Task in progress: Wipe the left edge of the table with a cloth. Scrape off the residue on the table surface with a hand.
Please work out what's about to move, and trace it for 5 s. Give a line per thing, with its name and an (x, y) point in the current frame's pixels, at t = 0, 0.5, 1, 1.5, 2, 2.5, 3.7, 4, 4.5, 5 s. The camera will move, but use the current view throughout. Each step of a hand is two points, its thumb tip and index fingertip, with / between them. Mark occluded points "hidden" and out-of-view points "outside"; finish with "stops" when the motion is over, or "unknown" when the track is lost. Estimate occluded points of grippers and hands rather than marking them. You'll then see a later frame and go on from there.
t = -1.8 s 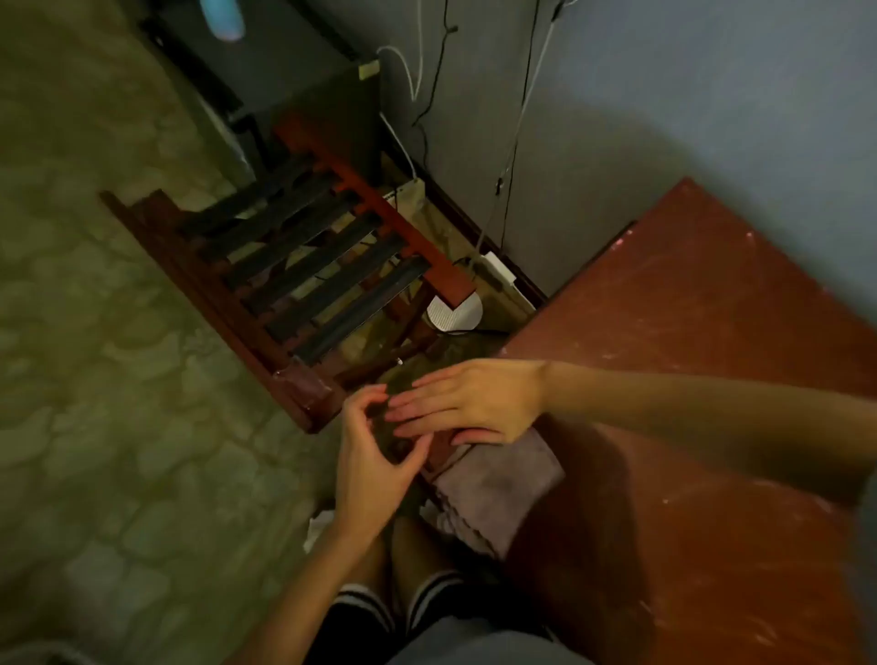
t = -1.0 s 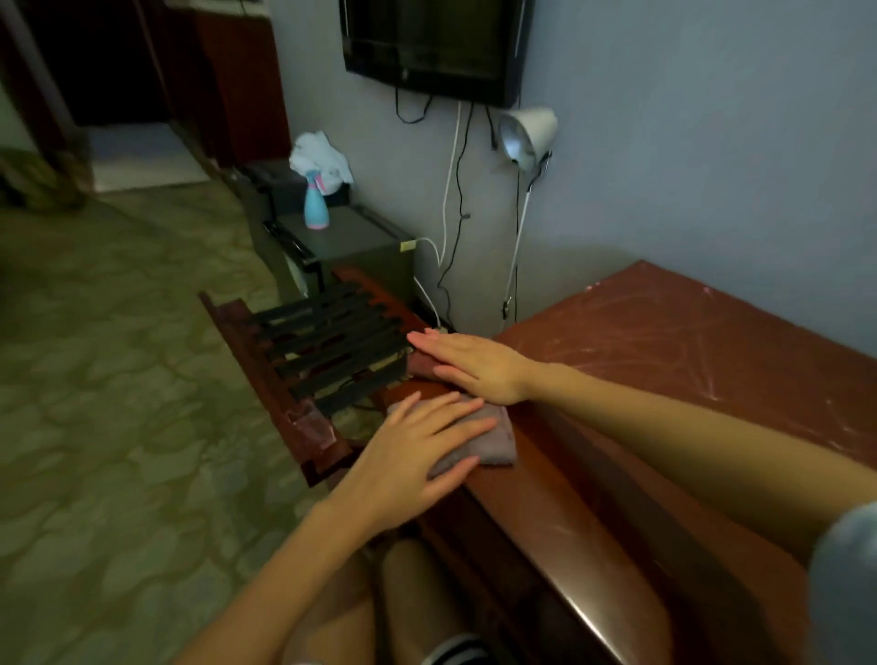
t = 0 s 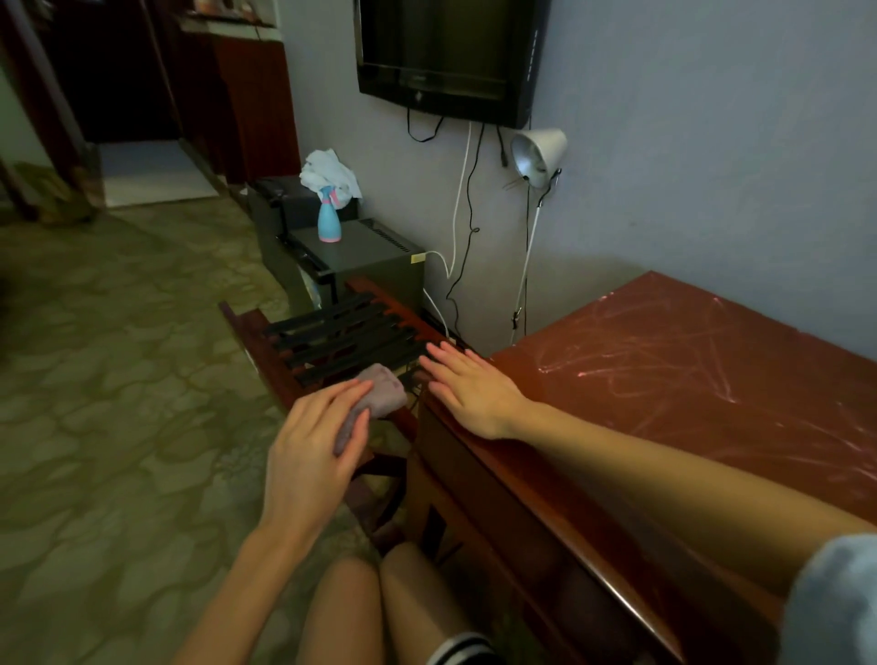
light grey-purple cloth: (377, 395) (393, 395) (391, 401) (396, 400) (409, 391) (480, 367) (485, 416) (430, 410) stops
small dark reddish-brown cloth: (428, 378) (441, 384) (456, 390) (467, 361) (450, 364) (508, 389) (491, 337) (502, 339) (520, 343) (533, 338)
left hand: (364, 415)/(366, 386) (384, 414)/(384, 385) (382, 420)/(383, 393) (387, 416)/(387, 391) (400, 407)/(397, 382) (478, 380)/(472, 356) (507, 370)/(491, 372) (506, 344)/(494, 336) (509, 340)/(498, 343) (521, 353)/(514, 355)
right hand: (431, 381)/(420, 352) (416, 407)/(407, 371) (466, 404)/(452, 363) (477, 367)/(467, 336) (462, 370)/(453, 336) (519, 398)/(496, 356) (497, 331)/(482, 321) (504, 350)/(489, 331) (520, 342)/(508, 331) (533, 345)/(542, 341)

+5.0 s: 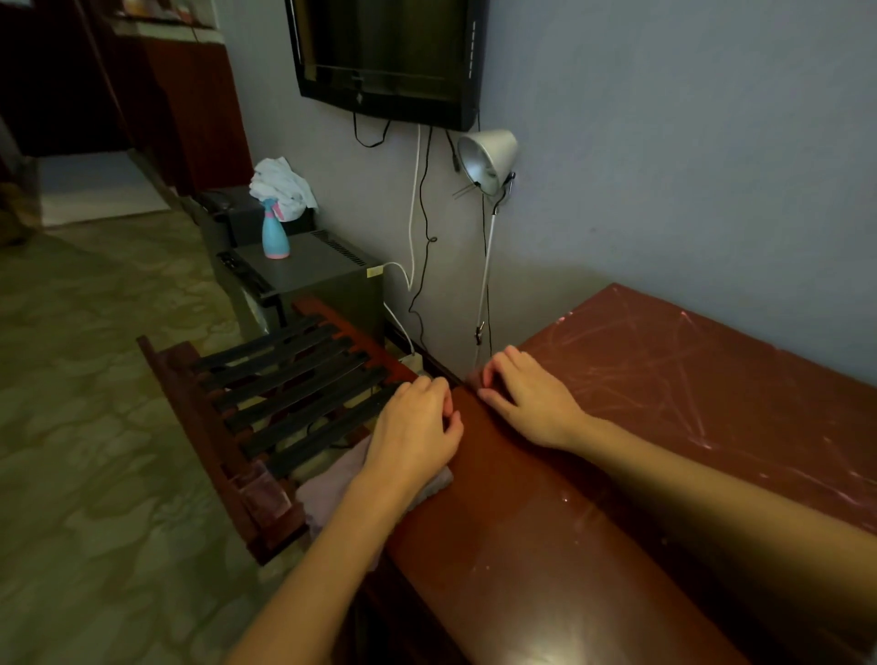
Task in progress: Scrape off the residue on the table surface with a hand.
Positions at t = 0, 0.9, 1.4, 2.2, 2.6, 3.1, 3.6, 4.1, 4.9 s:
light grey-purple cloth: (345, 488) (345, 488) (399, 506) (402, 501) (357, 480) stops
small dark reddish-brown cloth: (477, 381) (456, 373) (465, 389) (506, 350) (512, 371) (522, 365) (545, 352) (567, 325) (553, 346)
left hand: (460, 404)/(451, 407) (448, 405)/(436, 410) (451, 428)/(438, 435) (472, 411)/(452, 422) (510, 387)/(495, 398) stops
right hand: (476, 390)/(487, 384) (454, 364)/(467, 373) (464, 383)/(479, 390) (505, 344)/(518, 354) (502, 371)/(517, 378) (522, 361)/(535, 367) (548, 348)/(557, 352) (570, 321)/(581, 329) (557, 341)/(569, 346)

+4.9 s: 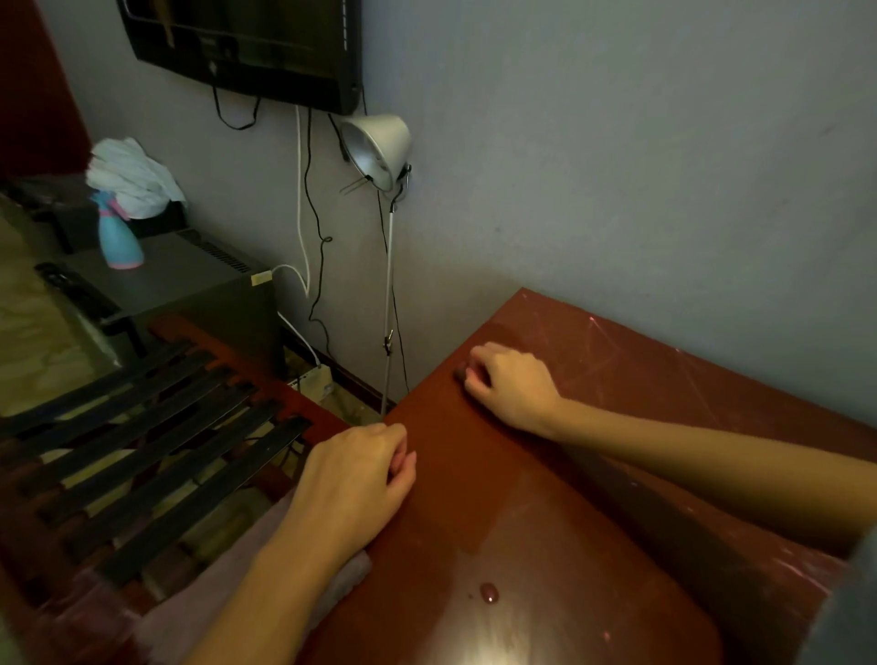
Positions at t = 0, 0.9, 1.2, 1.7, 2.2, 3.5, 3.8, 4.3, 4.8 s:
small dark reddish-brown cloth: (463, 374) (458, 327) (511, 322) (506, 307) (484, 309) (508, 289) (541, 313) (523, 291) (469, 321)
left hand: (416, 445)/(397, 469) (408, 469)/(394, 479) (408, 464)/(394, 477) (409, 466)/(394, 474) (407, 477)/(394, 474) (423, 436)/(401, 457) (411, 486)/(393, 475) (422, 441)/(401, 458) (415, 479)/(394, 477)
right hand: (467, 369)/(480, 374) (460, 320)/(471, 330) (511, 319)/(521, 328) (509, 302)/(524, 311) (487, 305)/(499, 314) (507, 283)/(517, 293) (540, 303)/(551, 308) (523, 285)/(537, 289) (466, 311)/(479, 314)

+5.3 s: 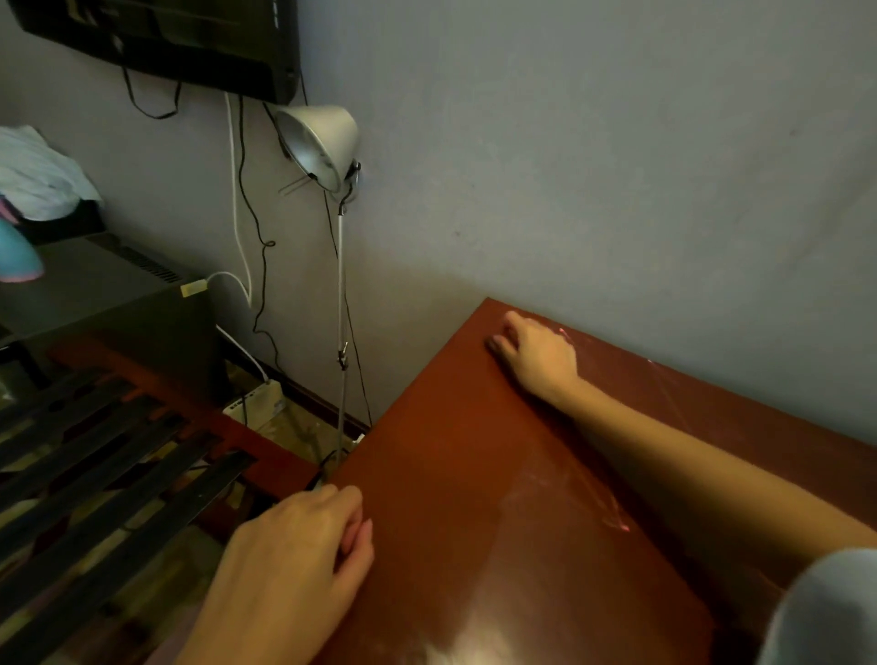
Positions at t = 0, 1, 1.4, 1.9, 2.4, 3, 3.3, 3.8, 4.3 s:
small dark reddish-brown cloth: (495, 346) (478, 341) (574, 332) (474, 327) (552, 364) (540, 352) (427, 392) (535, 351) (465, 324)
right hand: (493, 336)/(506, 332) (479, 331)/(490, 319) (575, 322)/(588, 329) (474, 317)/(487, 315) (551, 353)/(570, 354) (542, 339)/(562, 345) (423, 377)/(442, 373) (535, 341)/(555, 343) (464, 314)/(481, 318)

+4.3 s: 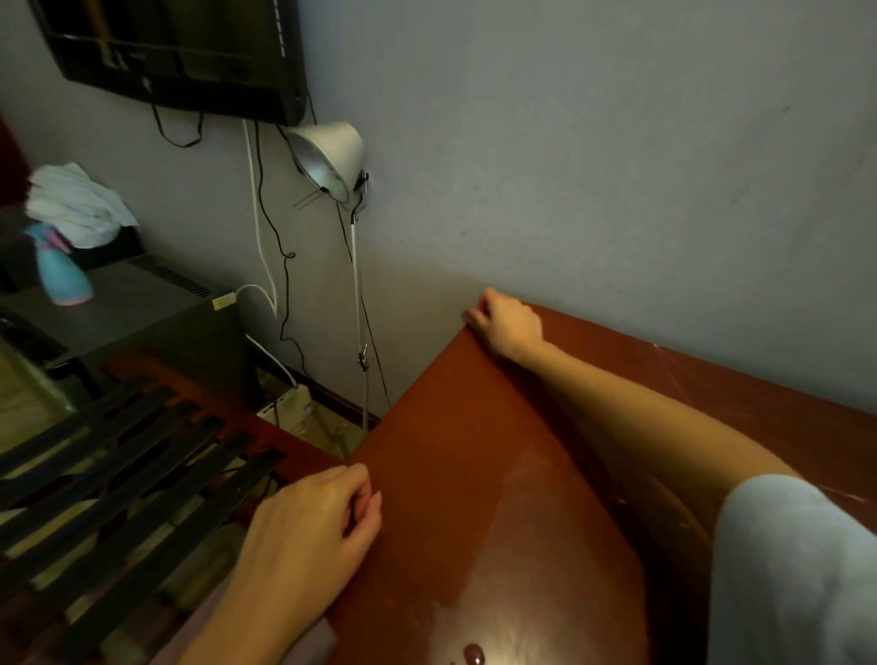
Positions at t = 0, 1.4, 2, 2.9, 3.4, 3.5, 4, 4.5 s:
small dark reddish-brown cloth: (471, 319) (475, 446) (556, 443) (550, 548) (499, 498) (530, 539) (407, 505) outside
left hand: (388, 483)/(367, 510) (337, 549)/(320, 595) (314, 551)/(296, 616) (315, 571)/(297, 599) (311, 575)/(294, 605) (309, 574)/(292, 609) (312, 583)/(292, 609) (312, 583)/(292, 604)
right hand: (470, 311)/(487, 313) (469, 434)/(491, 429) (548, 427)/(573, 429) (540, 532)/(571, 529) (488, 479)/(511, 476) (519, 522)/(544, 518) (397, 484)/(417, 480) outside

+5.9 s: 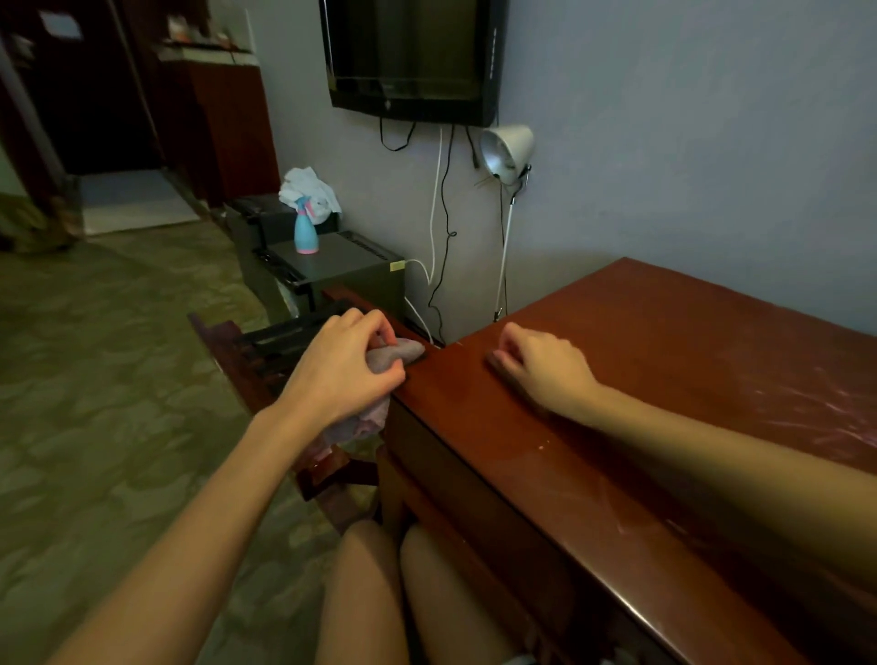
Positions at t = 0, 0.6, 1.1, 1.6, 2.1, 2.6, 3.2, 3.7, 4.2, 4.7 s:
light grey-purple cloth: (373, 391) (390, 396) (424, 385) (459, 377) (405, 385) (431, 382) stops
small dark reddish-brown cloth: (499, 365) (507, 389) (486, 455) (495, 429) (577, 408) (632, 430) (647, 489) (568, 460) (567, 414) (641, 405)
left hand: (399, 367)/(393, 347) (420, 371)/(413, 352) (455, 364)/(449, 345) (481, 378)/(477, 362) (515, 378)/(511, 377) (549, 389)/(547, 410) (544, 386)/(540, 409) (546, 381)/(540, 400) (543, 369)/(534, 384) (541, 371)/(533, 389)
right hand: (493, 349)/(503, 351) (497, 376)/(512, 380) (479, 444)/(493, 442) (493, 409)/(506, 402) (575, 388)/(592, 390) (627, 408)/(649, 415) (636, 466)/(661, 473) (568, 444)/(583, 443) (566, 399)/(583, 401) (643, 384)/(659, 390)

